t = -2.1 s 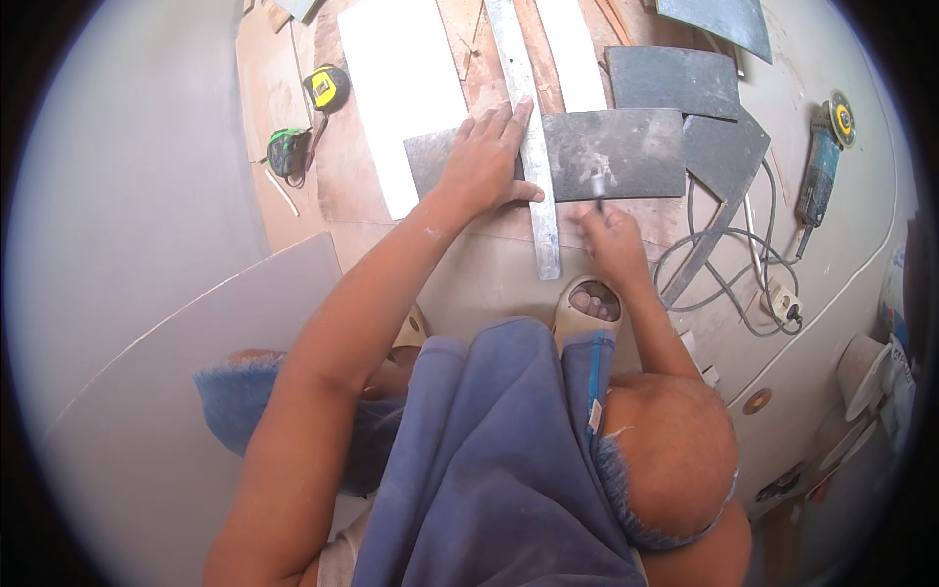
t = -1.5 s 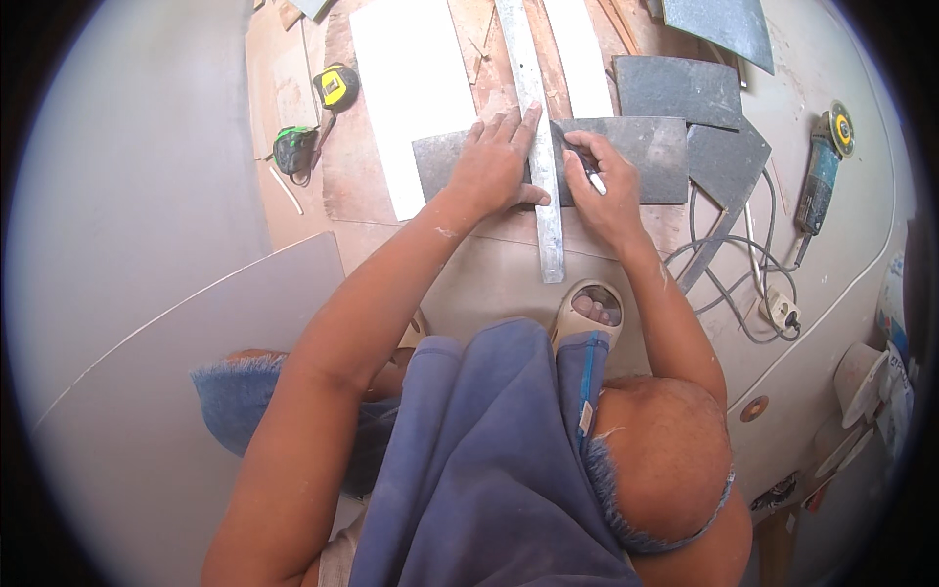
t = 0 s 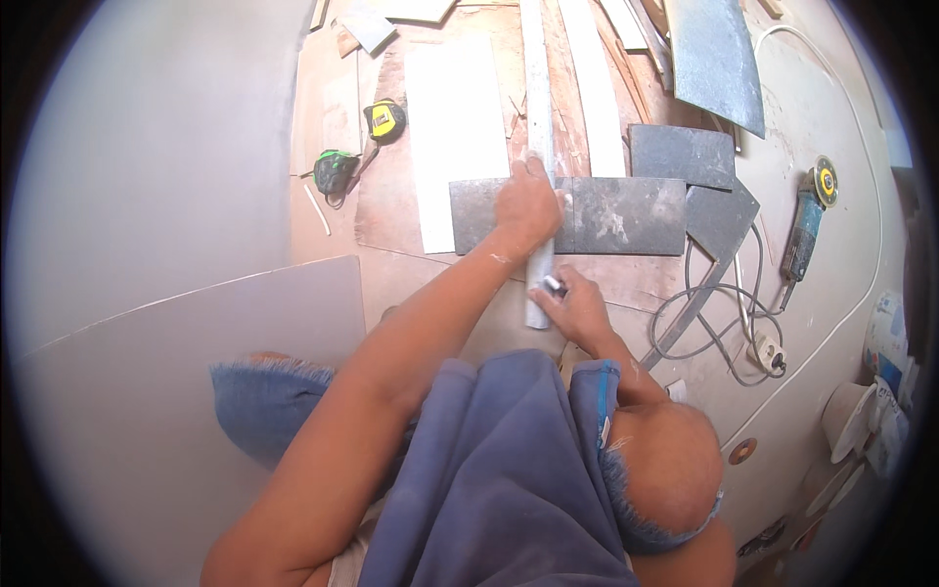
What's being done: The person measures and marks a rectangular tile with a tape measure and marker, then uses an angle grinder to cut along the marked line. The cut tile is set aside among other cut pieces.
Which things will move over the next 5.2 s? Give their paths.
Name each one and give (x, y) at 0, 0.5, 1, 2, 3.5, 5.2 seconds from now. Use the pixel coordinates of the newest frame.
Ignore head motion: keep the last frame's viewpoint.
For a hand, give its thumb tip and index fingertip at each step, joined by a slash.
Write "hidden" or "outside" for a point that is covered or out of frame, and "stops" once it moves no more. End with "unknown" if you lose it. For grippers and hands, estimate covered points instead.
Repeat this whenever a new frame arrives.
long dark gray tile: (569, 216) (569, 216) (569, 216) (568, 225) (540, 77) (497, 108)
long metal straightedge: (540, 147) (421, 104) (403, 120) stops
black marker with white cap: (556, 286) (577, 249) (558, 256) hidden hidden (408, 229)
left hand: (560, 198)/(524, 161) (430, 175)/(400, 151) (548, 251)/(547, 250) (483, 252)/(469, 259) (578, 195)/(562, 161) (494, 224)/(460, 197)
right hand: (534, 294)/(551, 281) (576, 264)/(568, 258) (571, 269)/(566, 265) (615, 276)/(611, 199) (775, 453)/(782, 451) (797, 237)/(804, 249)

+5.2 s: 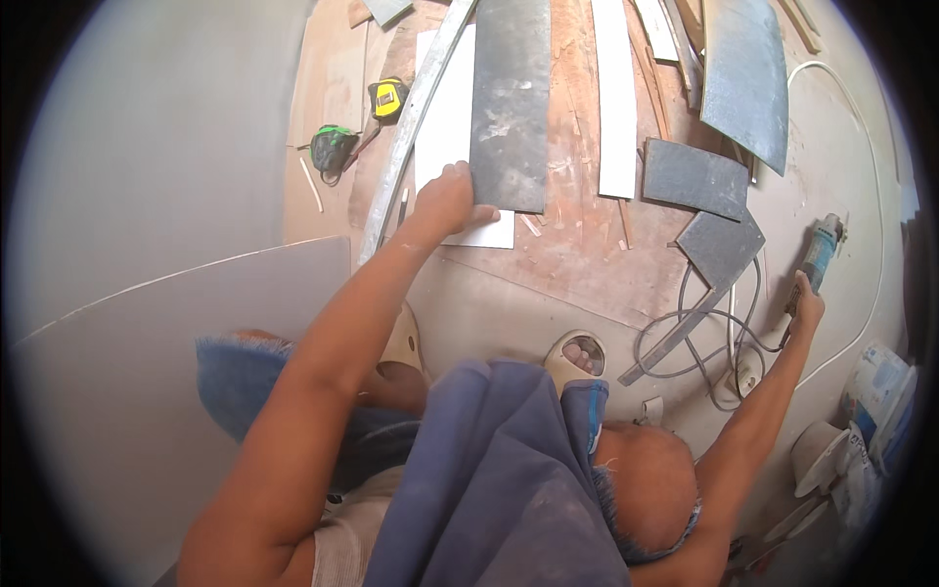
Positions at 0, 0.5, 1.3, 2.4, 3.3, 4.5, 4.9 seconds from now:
long dark gray tile: (511, 95) (517, 79) (496, 69) (508, 59) (510, 56) (508, 66) (508, 63)
teal angle grinder: (817, 260) (839, 175) (538, 86) (531, 108) (528, 105) (529, 120) (528, 123)
left hand: (492, 215)/(461, 183) (557, 190)/(529, 151) (517, 189)/(501, 156) (499, 178)/(491, 136) (498, 165)/(490, 124) stops
right hand: (797, 272)/(801, 284) (815, 192)/(803, 177) (501, 114)/(535, 103) (503, 137)/(539, 125) (499, 131)/(530, 131) (503, 149)/(526, 145) (499, 155)/(528, 148)

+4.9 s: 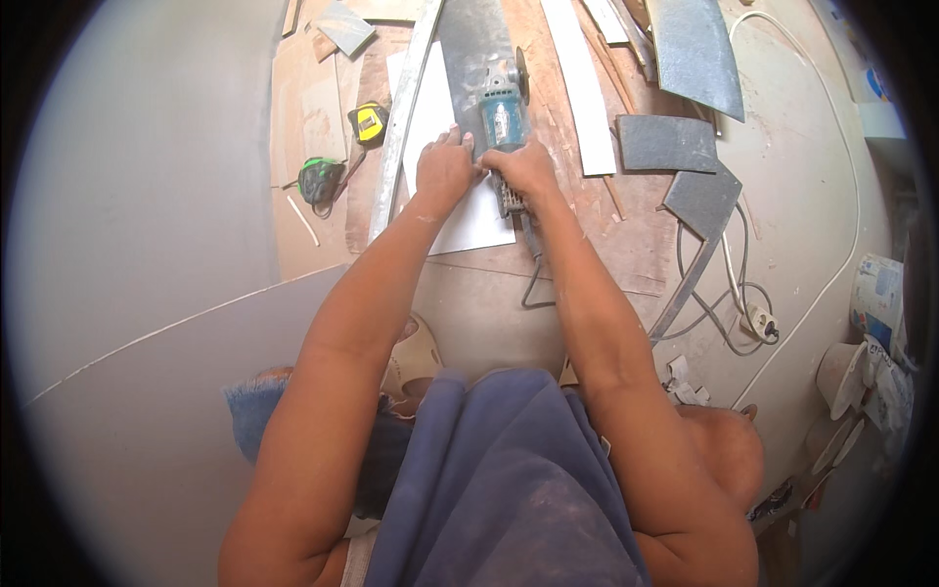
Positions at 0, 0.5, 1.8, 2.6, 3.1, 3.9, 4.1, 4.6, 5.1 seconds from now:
teal angle grinder: (505, 128) (504, 132) (506, 140) (506, 150) (507, 155) (506, 162) (506, 165) stops
right hand: (485, 162)/(508, 152) (483, 168)/(503, 159) (484, 174)/(508, 164) (490, 184)/(510, 172) (490, 191)/(508, 181) (489, 198)/(512, 182) (489, 200)/(510, 183) (491, 202)/(512, 189) (492, 205)/(513, 192)

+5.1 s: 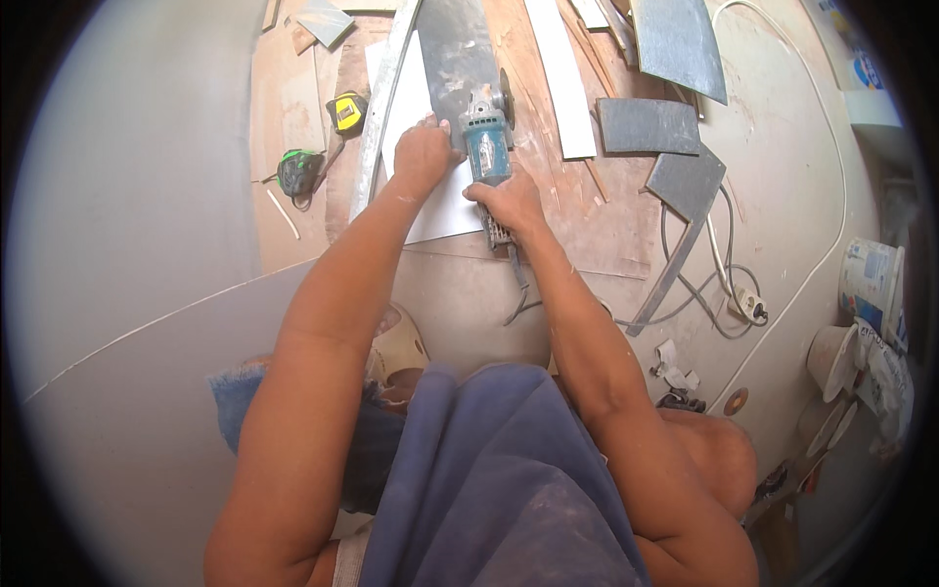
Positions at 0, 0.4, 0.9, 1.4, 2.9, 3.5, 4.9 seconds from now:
teal angle grinder: (489, 157) (489, 159) (490, 163) (489, 167) (491, 176) (492, 183) (485, 111)
right hand: (472, 192)/(493, 179) (471, 195)/(493, 182) (469, 201)/(493, 188) (471, 204)/(491, 191) (470, 214)/(495, 200) (473, 221)/(498, 203) (470, 145)/(480, 141)

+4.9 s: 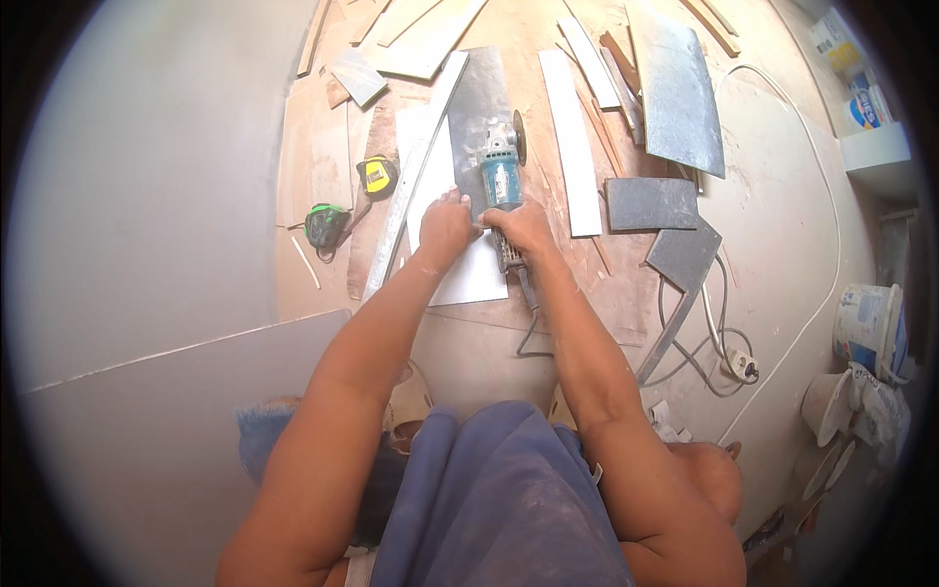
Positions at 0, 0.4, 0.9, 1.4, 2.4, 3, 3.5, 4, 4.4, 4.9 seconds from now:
long dark gray tile: (483, 129) (479, 127) (483, 134) (472, 149) (537, 146) stops
teal angle grinder: (503, 186) (499, 173) (600, 118) (573, 141) (515, 174) (503, 157) stops
left hand: (477, 229)/(463, 200) (475, 231)/(463, 199) (531, 211)/(466, 190) (470, 250)/(429, 186) (445, 211)/(436, 145) (437, 211)/(430, 144) unknown
right hand: (487, 218)/(496, 213) (485, 201)/(496, 195) (574, 147)/(589, 140) (555, 177)/(570, 162) (498, 211)/(519, 192) (494, 189)/(516, 175) (494, 188)/(513, 177) (495, 192)/(514, 177) (494, 192)/(516, 178) (497, 200)/(519, 184)

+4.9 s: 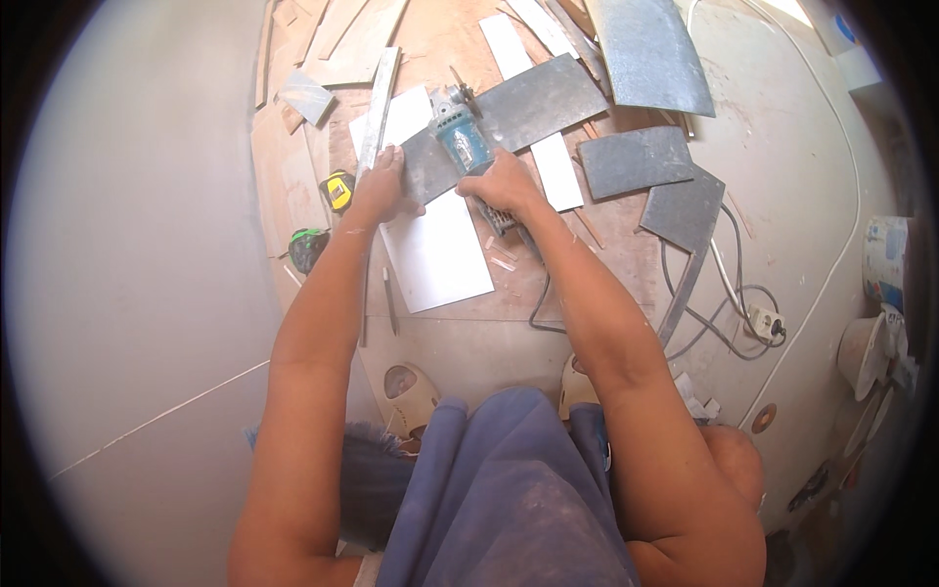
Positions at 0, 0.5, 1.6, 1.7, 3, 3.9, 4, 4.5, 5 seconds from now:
teal angle grinder: (467, 150) (473, 162) (488, 189) (488, 189) (494, 193) (468, 146) (465, 142) (464, 139) (481, 170)
right hand: (464, 191)/(489, 166) (469, 202)/(490, 178) (487, 226)/(501, 203) (488, 227)/(501, 204) (490, 233)/(506, 202) (465, 186)/(484, 169) (464, 183)/(483, 167) (463, 179)/(483, 161) (478, 210)/(496, 186)

